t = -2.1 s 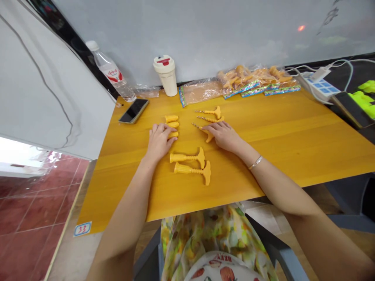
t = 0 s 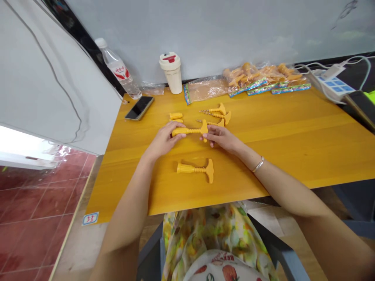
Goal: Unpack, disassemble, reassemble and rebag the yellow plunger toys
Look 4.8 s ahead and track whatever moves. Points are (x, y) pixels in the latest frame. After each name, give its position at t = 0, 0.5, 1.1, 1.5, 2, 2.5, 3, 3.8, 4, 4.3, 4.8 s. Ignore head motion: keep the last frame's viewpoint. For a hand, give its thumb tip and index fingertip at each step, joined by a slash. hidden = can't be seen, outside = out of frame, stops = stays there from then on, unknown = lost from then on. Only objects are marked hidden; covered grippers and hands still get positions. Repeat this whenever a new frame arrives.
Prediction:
yellow ribbed sleeve: (179, 131) (178, 136) (174, 132) (176, 136) stops
yellow ribbed sleeve: (185, 168) (185, 168) (185, 168) (185, 168) (185, 168) (185, 168) (188, 168) (185, 139) (185, 141) (182, 144) (172, 138)
yellow T-handle corkscrew: (200, 130) (203, 136) (203, 133) (208, 131) (208, 134) (212, 137) (212, 137) hidden hidden hidden (208, 133)
yellow T-handle corkscrew: (206, 170) (206, 170) (206, 170) (206, 170) (206, 170) (206, 170) (207, 171) (205, 135) (205, 137) (201, 140) (201, 138)
left hand: (186, 135)/(186, 130) (183, 125)/(177, 135) (179, 131)/(173, 135) (179, 140)/(175, 136) (177, 141)/(175, 136) (176, 139)/(175, 132) (192, 171)/(192, 160) (195, 140)/(193, 139) (195, 143)/(192, 140) (194, 145)/(190, 145) (182, 140)/(179, 138)
right hand: (201, 136)/(202, 132) (210, 137)/(201, 139) (209, 138)/(204, 136) (218, 135)/(210, 136) (217, 136)/(210, 136) (218, 131)/(214, 129) (219, 128)/(215, 127) (204, 138)/(200, 134) (204, 142)/(202, 138) (206, 141)/(201, 143) (210, 141)/(202, 142)

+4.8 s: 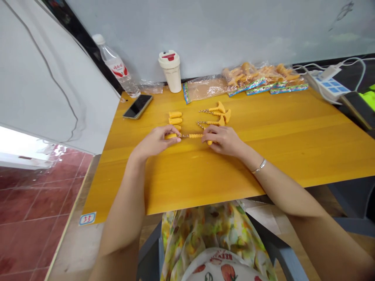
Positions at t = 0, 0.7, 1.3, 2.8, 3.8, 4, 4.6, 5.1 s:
yellow ribbed sleeve: (172, 137) (181, 145) (178, 145) (178, 145) (176, 146) (174, 139) (178, 140) (181, 145)
yellow T-handle corkscrew: (200, 137) (200, 146) (201, 148) (202, 146) (198, 144) (207, 133) (215, 128) (201, 139)
left hand: (181, 138)/(179, 136) (183, 149)/(187, 145) (180, 135)/(183, 130) (177, 124)/(171, 124) (179, 150)/(178, 143) (179, 143)/(176, 136) (185, 144)/(178, 138) (192, 148)/(190, 142)
right hand: (210, 140)/(201, 141) (196, 155)/(199, 140) (199, 144)/(199, 139) (204, 132)/(202, 133) (199, 154)/(199, 149) (210, 131)/(204, 130) (219, 120)/(212, 123) (204, 132)/(197, 127)

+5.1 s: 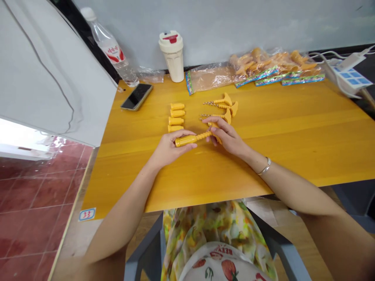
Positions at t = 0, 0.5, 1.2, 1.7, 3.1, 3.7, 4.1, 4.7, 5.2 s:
yellow ribbed sleeve: (178, 129) (178, 129) (178, 129) (178, 129) (178, 129) (178, 129) (177, 130) (180, 128) (186, 135)
yellow ribbed sleeve: (185, 140) (180, 139) (180, 140) (178, 141) (183, 137) (187, 160) stops
yellow T-handle corkscrew: (207, 134) (209, 135) (207, 135) (209, 138) (212, 133) (209, 163) stops
left hand: (197, 144)/(194, 137) (193, 142)/(193, 136) (194, 140)/(191, 137) (194, 142)/(193, 138) (194, 142)/(188, 131) (195, 165)/(198, 159) (176, 134)/(175, 126) (184, 132)/(181, 126) (192, 139)/(191, 131)
right hand: (211, 127)/(203, 120) (202, 140)/(206, 139) (213, 120)/(203, 132) (204, 143)/(203, 133) (208, 120)/(214, 142) (215, 138)/(213, 129) (212, 136)/(211, 136) (229, 109)/(221, 118) (221, 111)/(213, 119)

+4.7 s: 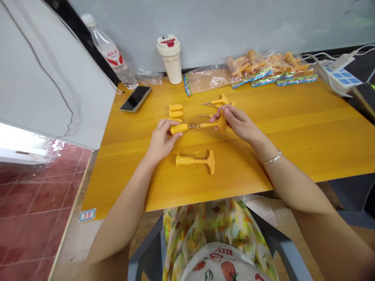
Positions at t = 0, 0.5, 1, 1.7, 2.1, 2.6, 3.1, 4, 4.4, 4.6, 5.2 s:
yellow ribbed sleeve: (179, 128) (184, 135) (180, 131) (176, 129) (184, 134) (179, 131) (184, 133) (190, 152) stops
yellow ribbed sleeve: (176, 120) (176, 120) (176, 120) (176, 120) (176, 120) (176, 120) (176, 120) (176, 122) (179, 126) (181, 126) (187, 130)
yellow T-handle corkscrew: (215, 124) (213, 130) (207, 125) (202, 127) (211, 132) (207, 126) (209, 127) (209, 147) stops
yellow T-handle corkscrew: (212, 116) (212, 116) (212, 116) (212, 116) (212, 116) (212, 116) (212, 116) (219, 117) (215, 123) (212, 123) (204, 128)
left hand: (183, 132)/(180, 126) (191, 138)/(190, 131) (188, 135)/(186, 128) (186, 135)/(182, 127) (192, 139)/(189, 130) (188, 135)/(184, 127) (191, 136)/(188, 129) (178, 126)/(173, 117) (177, 131)/(177, 124) (180, 131)/(178, 124) (193, 134)/(188, 128)
right hand: (225, 108)/(218, 117) (217, 111)/(210, 119) (209, 124)/(208, 141) (207, 137)/(197, 124) (212, 115)/(214, 140) (205, 129)/(205, 127) (206, 121)/(210, 141) (222, 121)/(216, 114) (217, 127)/(213, 120) (215, 124)/(210, 121) (206, 130)/(199, 127)

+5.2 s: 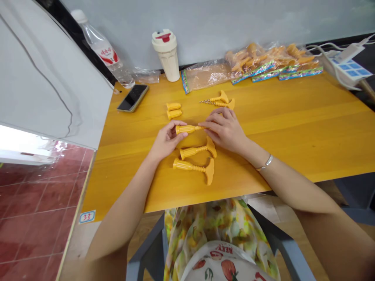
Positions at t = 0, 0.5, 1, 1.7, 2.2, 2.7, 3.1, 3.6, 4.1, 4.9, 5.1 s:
yellow ribbed sleeve: (185, 130) (186, 134) (189, 128) (188, 126) (185, 126) (185, 126) (183, 124) (179, 125) (187, 144) stops
yellow T-handle corkscrew: (207, 147) (207, 147) (207, 147) (207, 147) (207, 147) (207, 147) (207, 147) (206, 155) (210, 159) stops
yellow T-handle corkscrew: (202, 127) (211, 133) (213, 128) (210, 121) (206, 122) (208, 123) (205, 119) (196, 121) (203, 141) stops
yellow T-handle corkscrew: (227, 105) (227, 105) (227, 105) (227, 105) (227, 105) (227, 105) (227, 105) (227, 105) (224, 104) (219, 108) (217, 108)
left hand: (190, 134)/(186, 127) (193, 139)/(187, 131) (187, 132)/(187, 123) (188, 131)/(185, 125) (187, 130)/(181, 125) (185, 129)/(180, 122) (183, 127)/(177, 119) (180, 128)/(174, 123) (182, 139)/(180, 133) (177, 120)/(170, 117) (179, 119)/(173, 115)
right hand: (205, 129)/(197, 126) (206, 126)/(203, 131) (211, 110)/(212, 126) (210, 110)/(208, 117) (205, 119)/(203, 116) (207, 117)/(216, 129) (209, 113)/(212, 131) (201, 149)/(203, 150) (224, 114)/(223, 103) (219, 116)/(218, 116) (228, 100)/(219, 111)

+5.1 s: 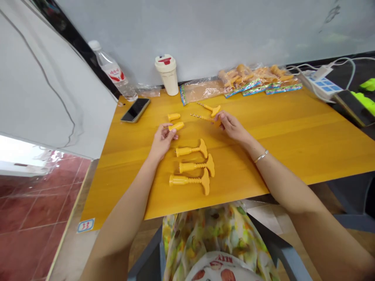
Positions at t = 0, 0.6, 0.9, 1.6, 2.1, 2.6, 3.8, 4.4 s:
yellow ribbed sleeve: (176, 126) (184, 130) (186, 134) (181, 134) (178, 139) (181, 141) (177, 137) (183, 141)
yellow T-handle corkscrew: (211, 119) (209, 129) (209, 133) (207, 130) (201, 134) (203, 134) (200, 131) (203, 134)
left hand: (177, 129)/(172, 125) (185, 134)/(180, 128) (190, 138)/(185, 132) (188, 137)/(183, 131) (191, 142)/(188, 137) (192, 141)/(191, 137) (189, 137)/(187, 133) (194, 140)/(193, 137)
right hand: (221, 113)/(214, 121) (215, 119)/(210, 129) (212, 118)/(208, 128) (206, 124)/(208, 144) (202, 133)/(200, 145) (203, 126)/(204, 148) (207, 133)/(198, 124) (205, 122)/(210, 141)

